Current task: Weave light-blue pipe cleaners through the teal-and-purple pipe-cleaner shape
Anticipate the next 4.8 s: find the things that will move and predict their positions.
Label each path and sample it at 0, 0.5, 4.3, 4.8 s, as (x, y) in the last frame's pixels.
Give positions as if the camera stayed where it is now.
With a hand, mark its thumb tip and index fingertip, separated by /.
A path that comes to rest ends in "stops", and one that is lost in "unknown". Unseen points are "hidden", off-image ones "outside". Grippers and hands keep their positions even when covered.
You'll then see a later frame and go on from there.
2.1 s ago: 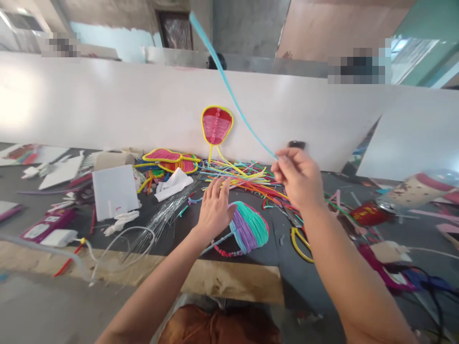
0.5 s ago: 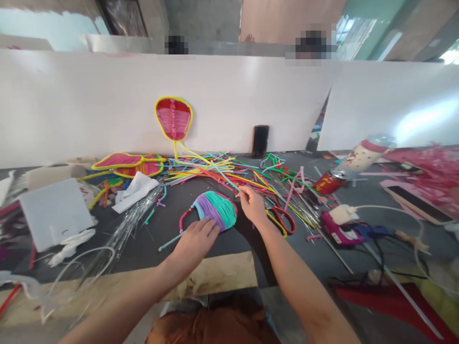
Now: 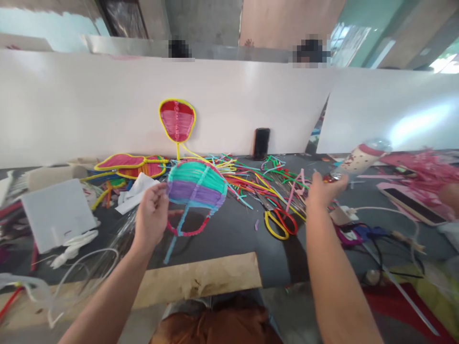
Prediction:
teal-and-purple pipe-cleaner shape: (195, 194) (208, 216) stops
red soda can: (331, 182) (328, 177) (290, 152) hidden
left hand: (171, 195)/(171, 185) (179, 213)/(183, 205) (181, 208)/(178, 193) (182, 212)/(186, 201)
right hand: (313, 173)/(342, 172) (309, 170)/(336, 165) (270, 155)/(292, 142) unknown

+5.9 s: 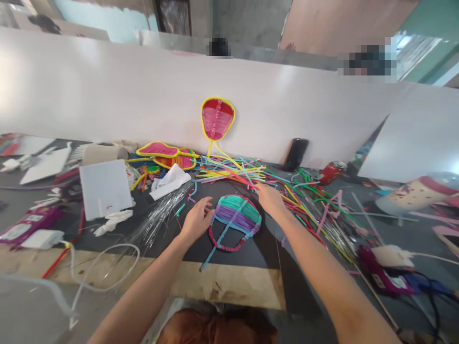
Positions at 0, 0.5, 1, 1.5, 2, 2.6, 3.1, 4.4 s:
light-blue pipe cleaner: (251, 183) (271, 188) (278, 191) (263, 191) (268, 193) (287, 188) (268, 192) (248, 225)
teal-and-purple pipe-cleaner shape: (234, 219) (237, 221) (237, 221) (236, 221) (237, 221) (235, 205) (240, 213) (237, 219)
left hand: (213, 210)/(213, 199) (214, 216)/(220, 205) (217, 218)/(220, 206) (216, 219)/(220, 206) (231, 233)/(225, 238) (229, 213)/(232, 223) (220, 209)/(225, 206) (226, 221)/(229, 215)
right hand: (259, 191)/(254, 187) (278, 194)/(276, 187) (273, 186)/(267, 187) (275, 205)/(272, 203) (281, 202)/(279, 200) (290, 198)/(286, 196) (283, 204)/(277, 201) (264, 222)/(261, 225)

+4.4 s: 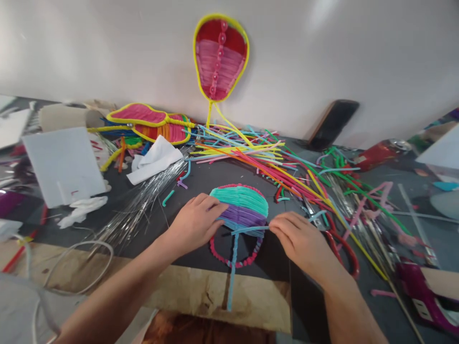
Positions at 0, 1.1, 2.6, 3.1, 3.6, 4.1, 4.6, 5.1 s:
light-blue pipe cleaner: (252, 228) (277, 242) (247, 235) (239, 227) (239, 224) (241, 223) (240, 218) (241, 228)
teal-and-purple pipe-cleaner shape: (238, 216) (238, 217) (238, 213) (237, 211) (237, 209) (241, 210) (241, 206) (237, 214)
left hand: (222, 220)/(227, 211) (226, 233)/(222, 233) (210, 193)/(213, 199) (215, 207)/(216, 206) (217, 218)/(222, 218) (225, 221)/(227, 220) (227, 217)/(231, 214) (228, 227)/(231, 226)
right hand: (274, 227)/(269, 230) (257, 236)/(257, 242) (261, 248)/(256, 235) (268, 229)/(265, 229) (257, 230)/(253, 225) (256, 223)/(252, 220) (254, 220)/(250, 221) (249, 228)/(246, 230)

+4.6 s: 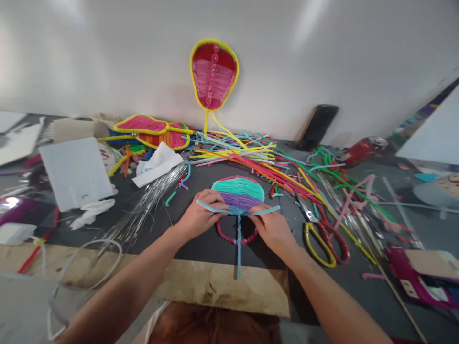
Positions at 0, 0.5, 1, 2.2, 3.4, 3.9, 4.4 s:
light-blue pipe cleaner: (238, 213) (239, 222) (239, 221) (233, 219) stops
teal-and-purple pipe-cleaner shape: (238, 203) (235, 210) stops
left hand: (226, 213)/(229, 211) (227, 221)/(230, 221) (228, 220)/(230, 221) (229, 220)/(230, 224) (226, 220)/(229, 224) (226, 221)/(229, 224) (228, 222)/(233, 223)
right hand: (251, 214)/(248, 216) (246, 222)/(244, 224) (246, 221)/(243, 224) (240, 222)/(237, 224) (239, 222)/(238, 224) (240, 222)/(235, 222) (238, 220)/(233, 219)

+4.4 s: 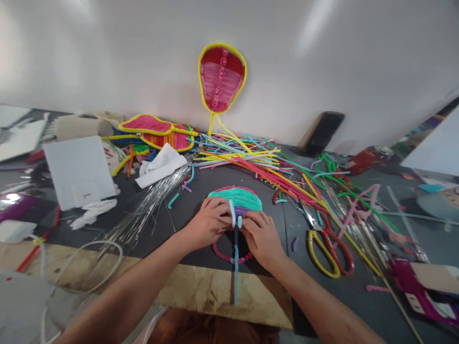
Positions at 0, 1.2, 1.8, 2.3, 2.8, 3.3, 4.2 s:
light-blue pipe cleaner: (236, 224) (237, 225) (243, 226) (247, 231) (247, 225) stops
left hand: (231, 226)/(236, 228) (236, 225)/(239, 225) (236, 224)/(238, 223) (224, 211)/(224, 213) (218, 209)/(219, 207) (236, 227)/(244, 225) (232, 225)/(242, 226)
right hand: (241, 225)/(236, 224) (241, 226)/(237, 221) (244, 226)/(242, 231) (254, 234)/(253, 239) (256, 229)/(255, 231) (298, 217)/(302, 208) (267, 228)/(258, 230)

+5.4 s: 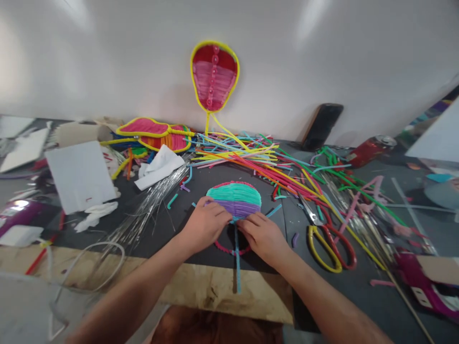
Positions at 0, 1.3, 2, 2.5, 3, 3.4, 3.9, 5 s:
light-blue pipe cleaner: (238, 221) (228, 222) (246, 220) (245, 220) (245, 218) (240, 220) (238, 217) (239, 214)
teal-and-purple pipe-cleaner shape: (234, 210) (234, 209) (234, 208) (233, 207) (232, 207) (233, 208) (235, 207) (246, 196)
left hand: (228, 219)/(230, 221) (204, 220)/(208, 216) (243, 243)/(246, 222) (244, 258)/(245, 221) (246, 259)/(243, 218) (237, 231)/(239, 205) (219, 192)/(208, 175) (241, 217)/(235, 217)
right hand: (241, 226)/(236, 224) (245, 228)/(236, 220) (263, 223)/(263, 225) (260, 222)/(259, 223) (261, 215)/(258, 207) (263, 212)/(265, 195) (263, 214)/(260, 198) (268, 212)/(260, 208)

